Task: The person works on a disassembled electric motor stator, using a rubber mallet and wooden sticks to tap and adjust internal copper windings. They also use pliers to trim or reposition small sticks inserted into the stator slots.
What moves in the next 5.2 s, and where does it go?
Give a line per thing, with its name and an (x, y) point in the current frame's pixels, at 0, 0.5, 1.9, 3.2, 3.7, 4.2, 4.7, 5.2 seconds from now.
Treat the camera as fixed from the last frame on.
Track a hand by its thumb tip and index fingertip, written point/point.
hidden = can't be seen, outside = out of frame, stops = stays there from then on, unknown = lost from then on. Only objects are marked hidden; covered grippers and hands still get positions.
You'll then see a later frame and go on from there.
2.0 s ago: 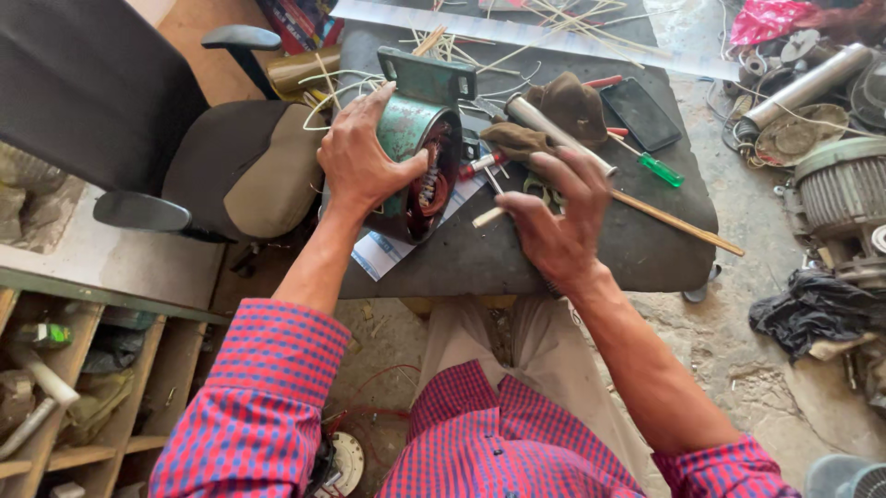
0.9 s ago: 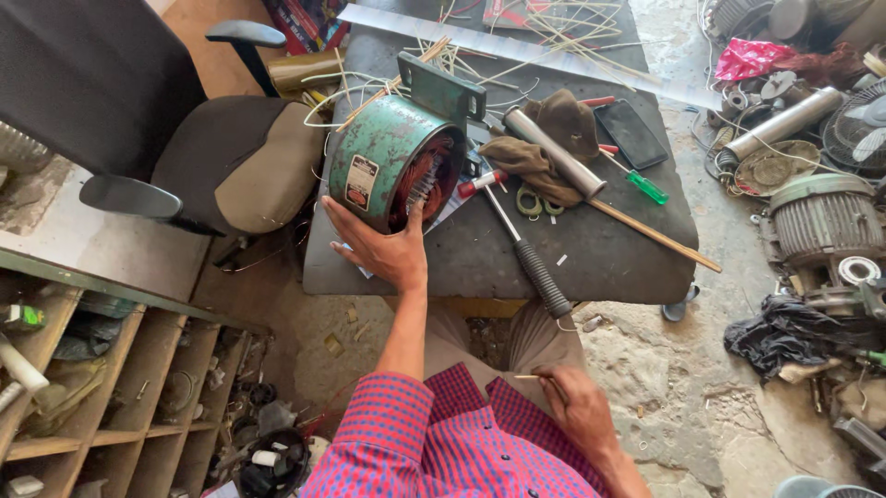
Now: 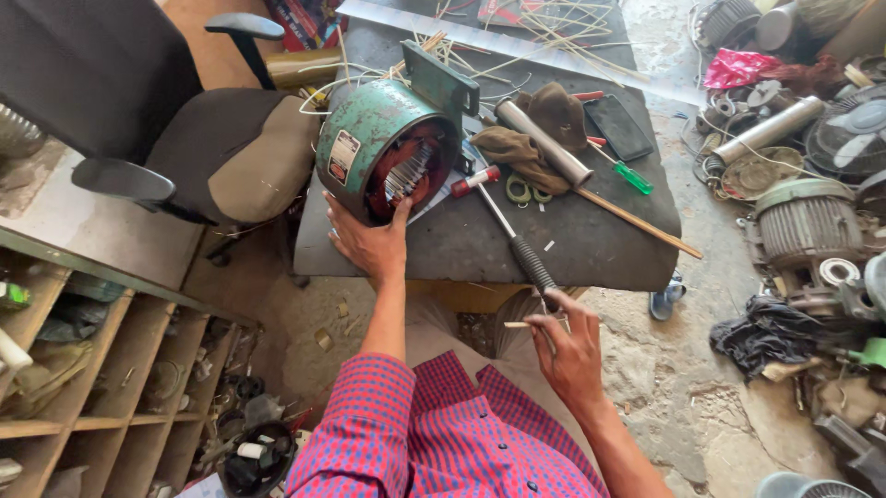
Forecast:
short wooden stick: (519, 325) (547, 285) (502, 377) (707, 285) (777, 280) (462, 200) (419, 186) (414, 183)
right hand: (533, 330)/(533, 321) (561, 289)/(561, 281) (514, 381)/(515, 378) (717, 301)/(715, 299) (752, 285)/(731, 275) (473, 209)/(464, 190) (429, 195)/(424, 185) (427, 199)/(417, 183)

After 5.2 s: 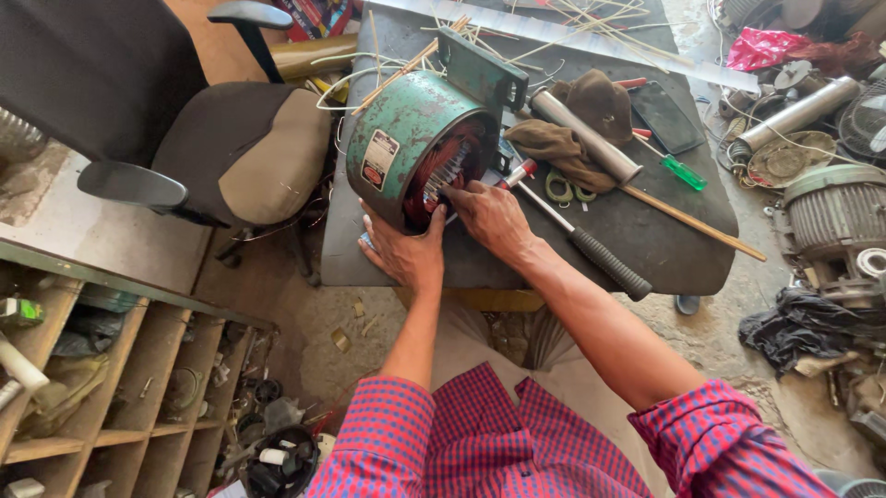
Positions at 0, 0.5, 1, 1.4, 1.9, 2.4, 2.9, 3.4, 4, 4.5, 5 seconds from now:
left hand: (444, 209)/(358, 203) (446, 209)/(359, 203) (445, 209)/(360, 203) (446, 210)/(361, 204) (444, 210)/(360, 204) (445, 211)/(363, 203) (441, 211)/(360, 206) (440, 224)/(337, 187) stops
right hand: (455, 206)/(444, 189) (473, 220)/(451, 188) (472, 217)/(450, 188) (475, 224)/(458, 194) (470, 216)/(456, 191) (477, 220)/(453, 191) (467, 221)/(449, 190) (468, 215)/(447, 193) (469, 215)/(442, 186) (461, 194)/(457, 194) (456, 199)/(451, 189)

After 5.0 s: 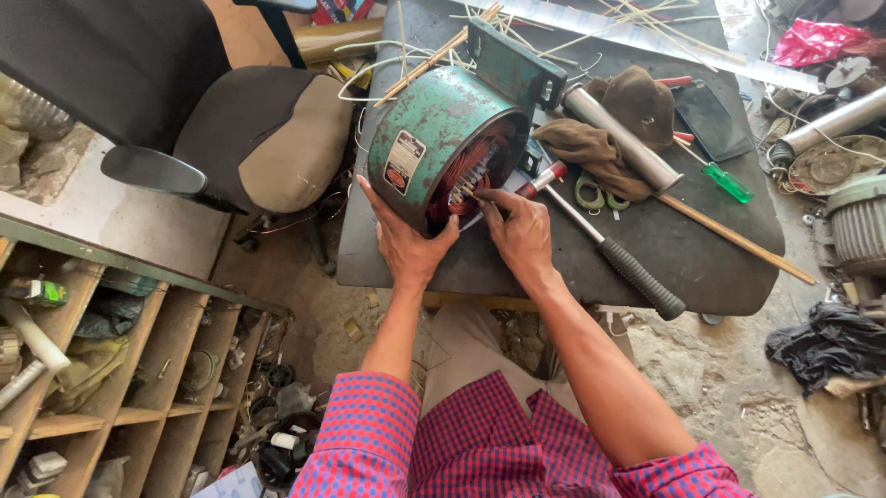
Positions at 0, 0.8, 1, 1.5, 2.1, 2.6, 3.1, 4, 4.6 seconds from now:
red-tipped mallet with black grip: (602, 241) (602, 241) (602, 241) (602, 241) (600, 245) (517, 295) (500, 294) stops
short wooden stick: (469, 191) (472, 194) (471, 194) (472, 196) (487, 198) (487, 198) (487, 198) (487, 198) hidden
left hand: (457, 216)/(357, 178) (456, 215)/(358, 179) (457, 215)/(359, 180) (458, 218)/(360, 181) (473, 223)/(366, 193) (479, 222)/(372, 195) stops
right hand: (483, 200)/(478, 189) (484, 201)/(491, 206) (484, 201)/(484, 215) (486, 197)/(490, 207) (599, 254)/(600, 218) (516, 289)/(539, 254) (496, 286)/(525, 252) (495, 285)/(528, 251) (490, 279)/(522, 246)

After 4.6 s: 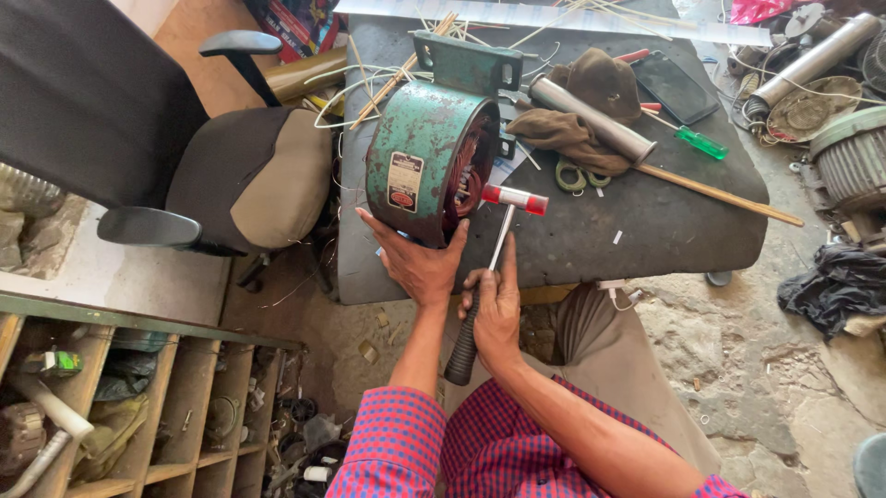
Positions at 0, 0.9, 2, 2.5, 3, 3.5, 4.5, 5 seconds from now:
red-tipped mallet with black grip: (490, 274) (585, 206) (585, 206) (585, 206) (585, 206) (585, 206) (558, 279) (528, 282)
short wooden stick: hidden hidden (500, 190) (467, 168) (465, 167) (463, 170) (481, 174) (481, 174)
right hand: (485, 272)/(510, 234) (511, 205)/(508, 186) (516, 193)/(516, 184) (492, 184)/(471, 166) (499, 188)/(469, 165) (488, 188)/(471, 168) (540, 270)/(550, 237) (515, 272)/(530, 239)

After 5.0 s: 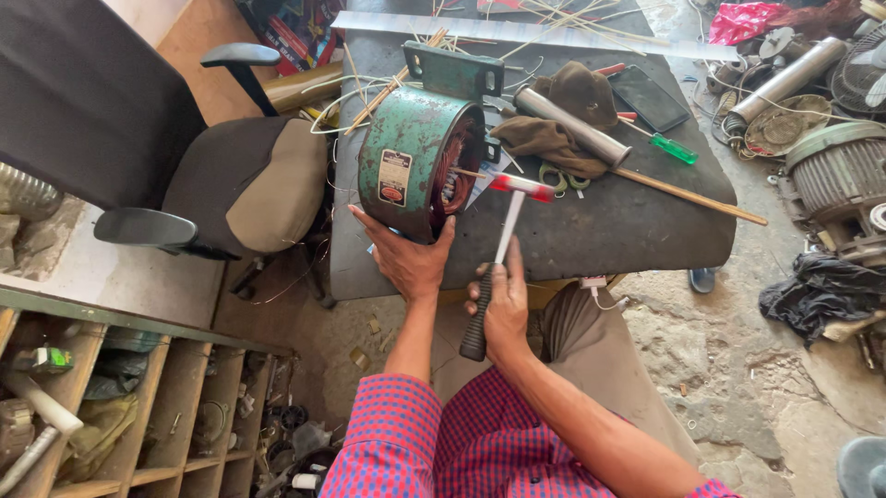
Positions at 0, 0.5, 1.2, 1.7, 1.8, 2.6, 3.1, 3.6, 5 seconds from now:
red-tipped mallet with black grip: (498, 260) (506, 258) (491, 256) (505, 259) (506, 257) (480, 256) (490, 255) (492, 254) (474, 251)
right hand: (499, 267)/(514, 236) (496, 268)/(516, 237) (487, 266)/(503, 234) (503, 267)/(519, 236) (502, 267)/(519, 236) (479, 268)/(499, 236) (481, 267)/(501, 234) (483, 267)/(504, 235) (470, 266)/(489, 232)

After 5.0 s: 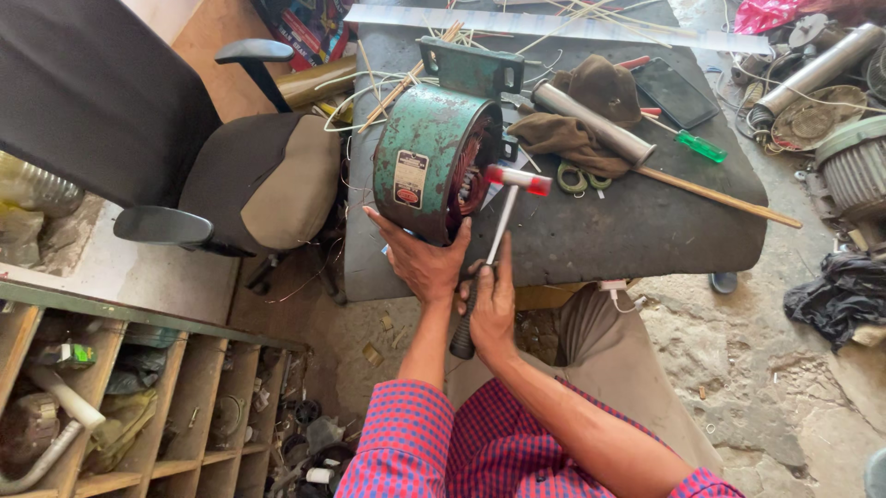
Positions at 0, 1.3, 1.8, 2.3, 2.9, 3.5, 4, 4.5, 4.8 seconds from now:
red-tipped mallet with black grip: (491, 256) (487, 254) (488, 253) (486, 252) (541, 265) (609, 232) (613, 217) stops
left hand: (469, 218)/(367, 211) (467, 219)/(365, 211) (467, 219)/(364, 212) (467, 219)/(364, 211) (462, 221)/(361, 213) (448, 228)/(352, 197) (447, 224)/(350, 202) stops
right hand: (484, 267)/(504, 232) (482, 268)/(503, 232) (482, 267)/(503, 230) (482, 268)/(501, 229) (536, 296)/(551, 251) (638, 272)/(618, 233) (510, 222)/(535, 167) (451, 176)/(514, 118) (458, 176)/(513, 120)

